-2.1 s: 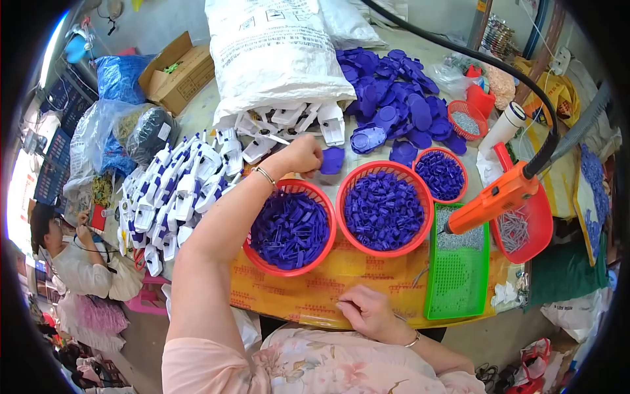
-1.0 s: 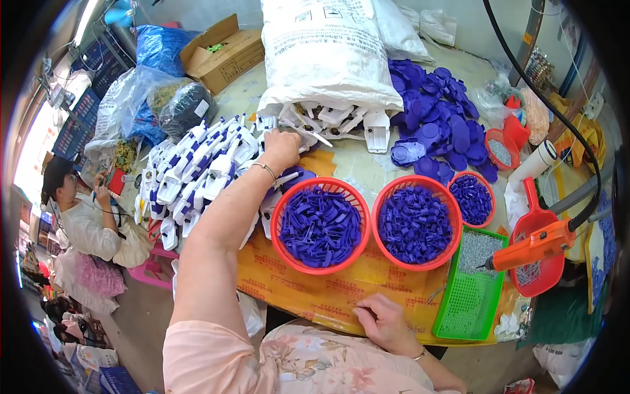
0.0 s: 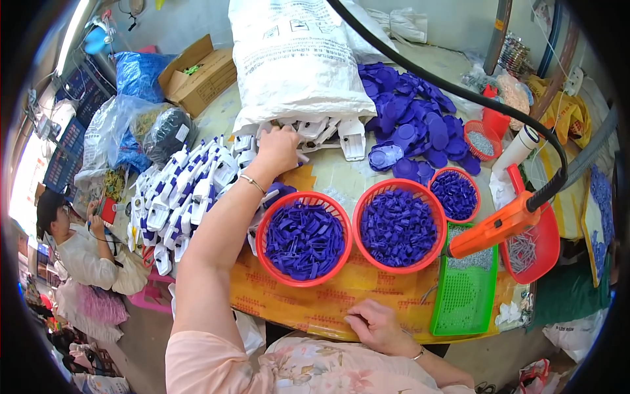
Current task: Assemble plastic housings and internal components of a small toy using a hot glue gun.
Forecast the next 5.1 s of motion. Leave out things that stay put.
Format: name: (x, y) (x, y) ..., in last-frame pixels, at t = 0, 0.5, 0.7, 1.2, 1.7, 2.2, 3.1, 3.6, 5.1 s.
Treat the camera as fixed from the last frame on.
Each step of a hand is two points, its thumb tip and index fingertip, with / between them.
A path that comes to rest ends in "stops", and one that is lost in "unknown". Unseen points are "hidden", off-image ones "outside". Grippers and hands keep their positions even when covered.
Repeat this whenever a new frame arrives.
white woven sack: (297, 64) (266, 98) (280, 100) (301, 74) (298, 65) (294, 60) (295, 60) (297, 61) (255, 172)
left hand: (289, 149)/(289, 143) (297, 46)/(324, 29) (302, 46)/(327, 22) (281, 120)/(294, 100) (293, 167)/(308, 156) (253, 130)/(257, 128) (294, 127)/(290, 106) (292, 128)/(295, 116) (259, 45)/(259, 23)
right hand: (350, 319)/(352, 314) (349, 319)/(352, 312) (348, 320)/(352, 314) (348, 318)/(351, 313) (349, 315)/(353, 310) (347, 313)/(349, 309) (348, 316)/(351, 312) (347, 318)/(351, 311) (319, 272)/(319, 258)

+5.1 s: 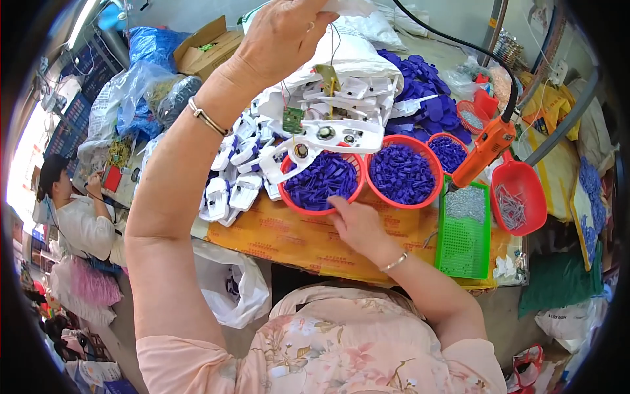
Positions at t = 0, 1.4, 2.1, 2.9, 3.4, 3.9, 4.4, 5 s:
white toy back housing with antenna: (346, 6) (373, 232) (374, 245) (312, 234) (312, 233) (344, 234) (353, 251) (365, 262)
white toy front shell with speaker: (293, 158) (353, 203) (353, 203) (353, 203) (353, 203) (370, 236) (387, 267) (389, 280)
small yellow-green circuit board: hidden hidden hidden (357, 245) (362, 243) (375, 244) (383, 240) (379, 245)
bunch of white wired toy housings: (340, 135) (325, 208) (317, 217) (313, 223) stops
left hand: (332, 9)/outside (347, 246)/(356, 238) (321, 264)/(335, 254) (319, 246)/(323, 210) (312, 243)/(323, 209) (346, 248)/(354, 210) (350, 244)/(370, 231) (359, 246)/(377, 239)
right hand: (333, 217)/(333, 204) (378, 239)/(377, 233) (395, 229)/(394, 227) (393, 215)/(395, 205) (367, 249)/(367, 240) (388, 237)/(382, 236) (385, 225)/(383, 232) (387, 235)/(387, 234)

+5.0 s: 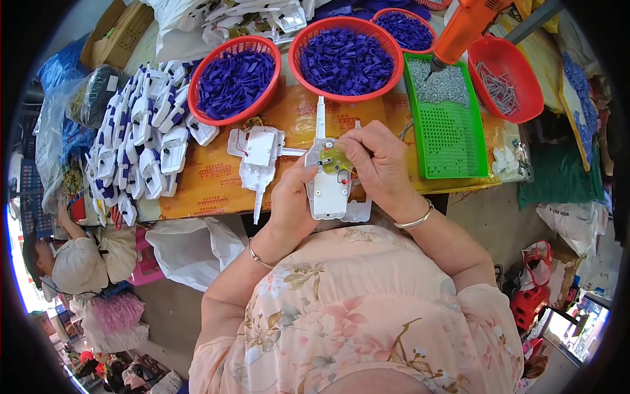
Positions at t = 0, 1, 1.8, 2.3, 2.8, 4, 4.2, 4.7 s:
white toy back housing with antenna: (328, 182) (322, 172) (342, 183) (340, 186) (336, 187) (341, 177) stops
white toy front shell with speaker: (358, 205) (365, 190) (371, 179) (371, 179) (364, 197) (376, 171) stops
small yellow-green circuit board: (334, 159) (359, 147) (338, 158) (336, 162) (331, 163) (339, 154) stops
orange electric screwdriver: (467, 26) (467, 26) (467, 26) (467, 26) (467, 26) (436, 37) (499, 59) (520, 96)
left hand: (312, 165)/(336, 149) (310, 157)/(328, 140) (328, 179)/(343, 146) (328, 177)/(346, 151) (326, 179)/(343, 153) (332, 165)/(346, 143) (336, 167)/(349, 146) (331, 163)/(344, 144)
right hand: (344, 143)/(344, 140) (369, 133)/(362, 133) (351, 155)/(355, 146) (347, 160)/(354, 157) (342, 163)/(354, 157) (445, 53)/(436, 14) (473, 92)/(447, 42) (482, 117)/(483, 104)

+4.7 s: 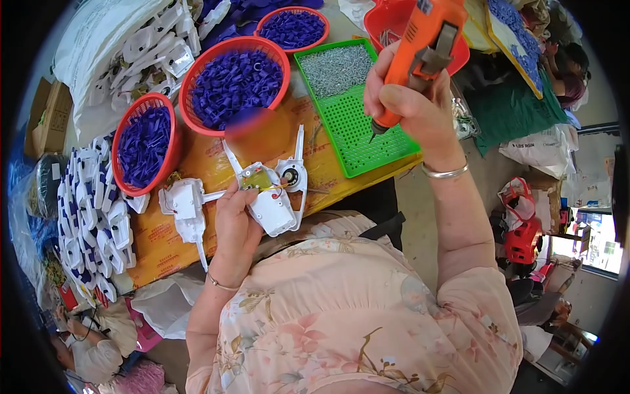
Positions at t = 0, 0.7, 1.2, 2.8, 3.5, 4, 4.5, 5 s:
white toy back housing with antenna: (268, 200) (268, 200) (270, 202) (274, 203) (271, 208) (266, 211) (268, 221) (268, 221)
white toy front shell with speaker: (292, 183) (292, 183) (295, 183) (304, 213) (295, 196) hidden hidden hidden
small yellow-green circuit board: (258, 181) (257, 182) (259, 183) (261, 179) (262, 189) (256, 191) (259, 199) hidden
orange electric screwdriver: (421, 54) (429, 64) (435, 72) (309, 118) outside stops
left hand: (253, 193)/(261, 168) (253, 194)/(260, 168) (257, 193)/(264, 169) (260, 190)/(270, 174) (252, 187)/(262, 168) (247, 193)/(252, 172) (247, 194)/(249, 180) (249, 196)/(246, 176)

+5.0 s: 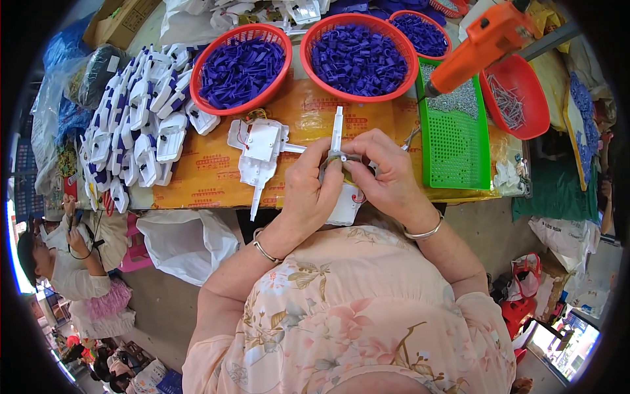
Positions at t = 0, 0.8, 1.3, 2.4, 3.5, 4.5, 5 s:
white toy back housing with antenna: (343, 195) (343, 198) (344, 199) (323, 187) (337, 196) (343, 202) (343, 201)
white toy front shell with speaker: hidden hidden hidden (364, 181) (372, 183) (375, 194) (375, 193)
small yellow-green circuit board: hidden hidden hidden (319, 167) (339, 177) (347, 183) (346, 182)
left hand: (333, 164)/(338, 144) (330, 160)/(336, 148) (332, 161)/(336, 152) (304, 150)/(311, 150) (330, 155)/(340, 150) (336, 155)/(350, 158) (332, 155)/(349, 159)
right hand: (352, 164)/(348, 151) (348, 169)/(344, 154) (348, 170)/(346, 155) (405, 147)/(400, 139) (357, 139)/(348, 140) (342, 153)/(344, 154) (342, 148)/(350, 152)

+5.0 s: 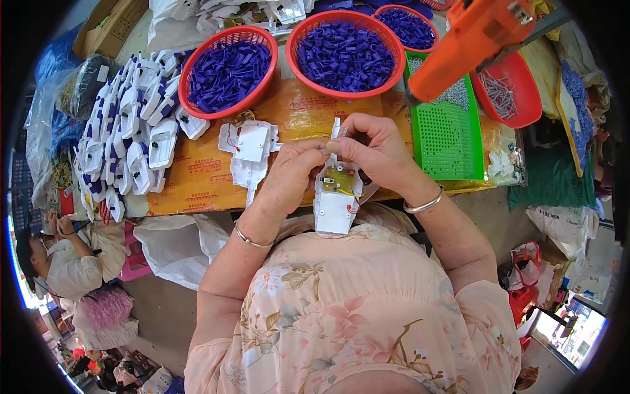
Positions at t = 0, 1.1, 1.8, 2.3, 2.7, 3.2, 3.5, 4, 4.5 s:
right hand: (332, 146)/(341, 149) (323, 146)/(339, 147) (321, 142)/(336, 145) (318, 144)/(330, 144) (322, 141)/(317, 124) (327, 144)/(320, 130) (332, 140)/(330, 134) (329, 139)/(325, 135) (330, 134)/(326, 129)

